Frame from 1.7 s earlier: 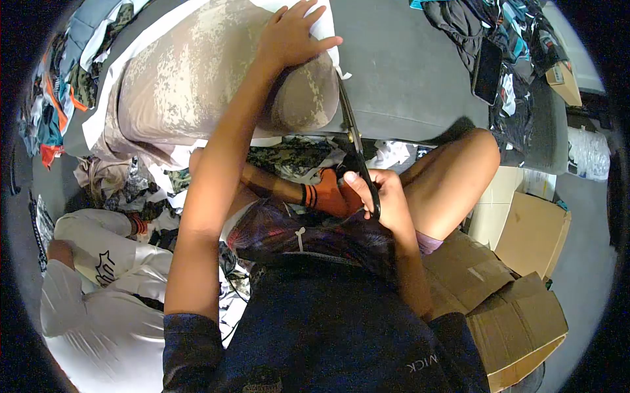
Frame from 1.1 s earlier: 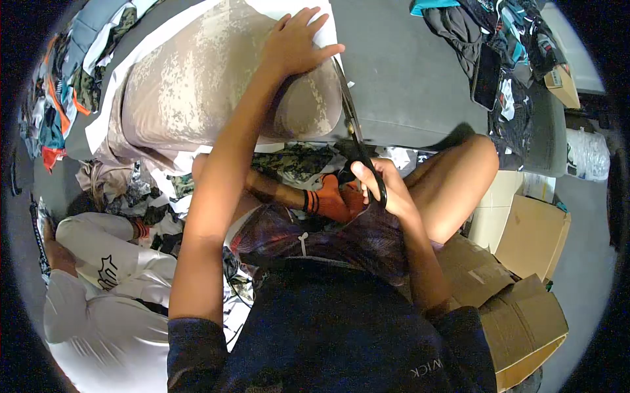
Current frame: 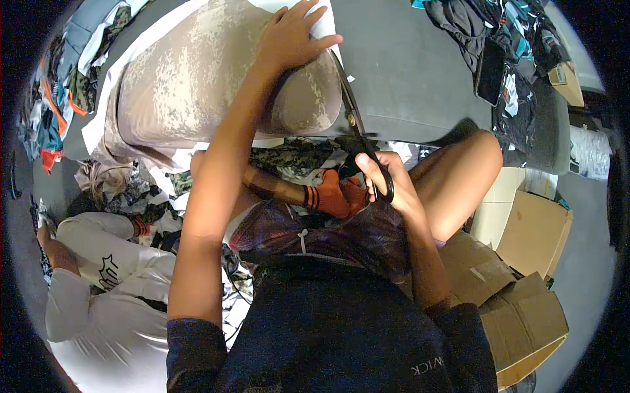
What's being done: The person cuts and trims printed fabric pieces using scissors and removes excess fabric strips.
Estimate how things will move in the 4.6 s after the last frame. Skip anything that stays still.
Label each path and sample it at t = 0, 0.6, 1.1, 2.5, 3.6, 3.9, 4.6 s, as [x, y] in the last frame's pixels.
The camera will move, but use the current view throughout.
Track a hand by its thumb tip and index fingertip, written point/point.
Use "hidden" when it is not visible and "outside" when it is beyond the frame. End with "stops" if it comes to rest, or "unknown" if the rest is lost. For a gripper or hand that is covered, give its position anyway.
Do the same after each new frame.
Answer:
right hand: [357, 156]/[367, 180] [363, 154]/[375, 180] [361, 157]/[375, 184] [361, 161]/[375, 188] [364, 158]/[380, 187] [364, 157]/[383, 187] [364, 149]/[377, 173]

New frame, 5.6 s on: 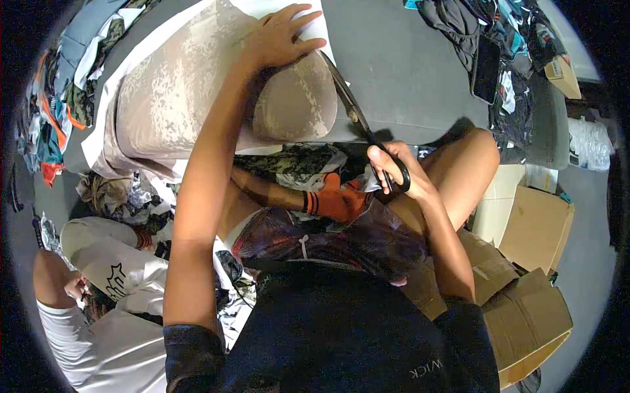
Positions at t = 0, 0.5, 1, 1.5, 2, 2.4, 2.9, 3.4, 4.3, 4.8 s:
large black-handled scissors: [361, 123] [358, 124] [359, 124] [361, 125] [361, 130] [354, 106] [359, 106] [359, 106] [366, 106] [369, 110]
left hand: [321, 44]/[320, 14] [323, 46]/[320, 13] [322, 47]/[321, 13] [323, 46]/[321, 13] [322, 47]/[320, 14] [322, 38]/[321, 11] [325, 42]/[318, 8] [327, 50]/[321, 0] stops
right hand: [370, 146]/[382, 172] [365, 148]/[381, 173] [362, 151]/[383, 177] [362, 153]/[386, 177] [368, 162]/[383, 184] [360, 140]/[379, 161] [366, 131]/[385, 155] [364, 133]/[385, 160] [371, 132]/[393, 155] [377, 139]/[402, 158]

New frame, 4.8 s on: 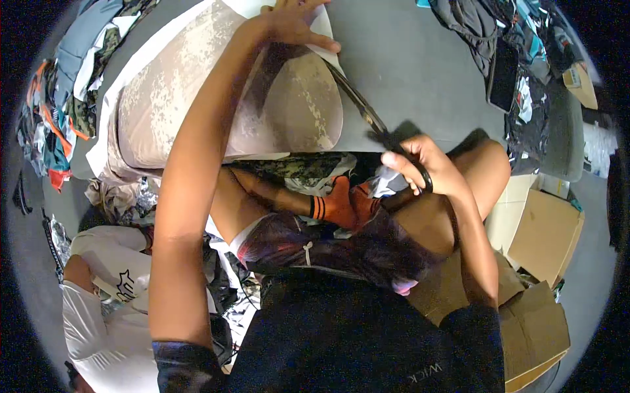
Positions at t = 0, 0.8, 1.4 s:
large black-handled scissors: [376, 125] [369, 105] [375, 103]
left hand: [334, 53]/outside [321, 50]/[310, 5] [322, 50]/[311, 5]
right hand: [384, 159]/[410, 177] [376, 137]/[409, 158] [384, 131]/[416, 152]

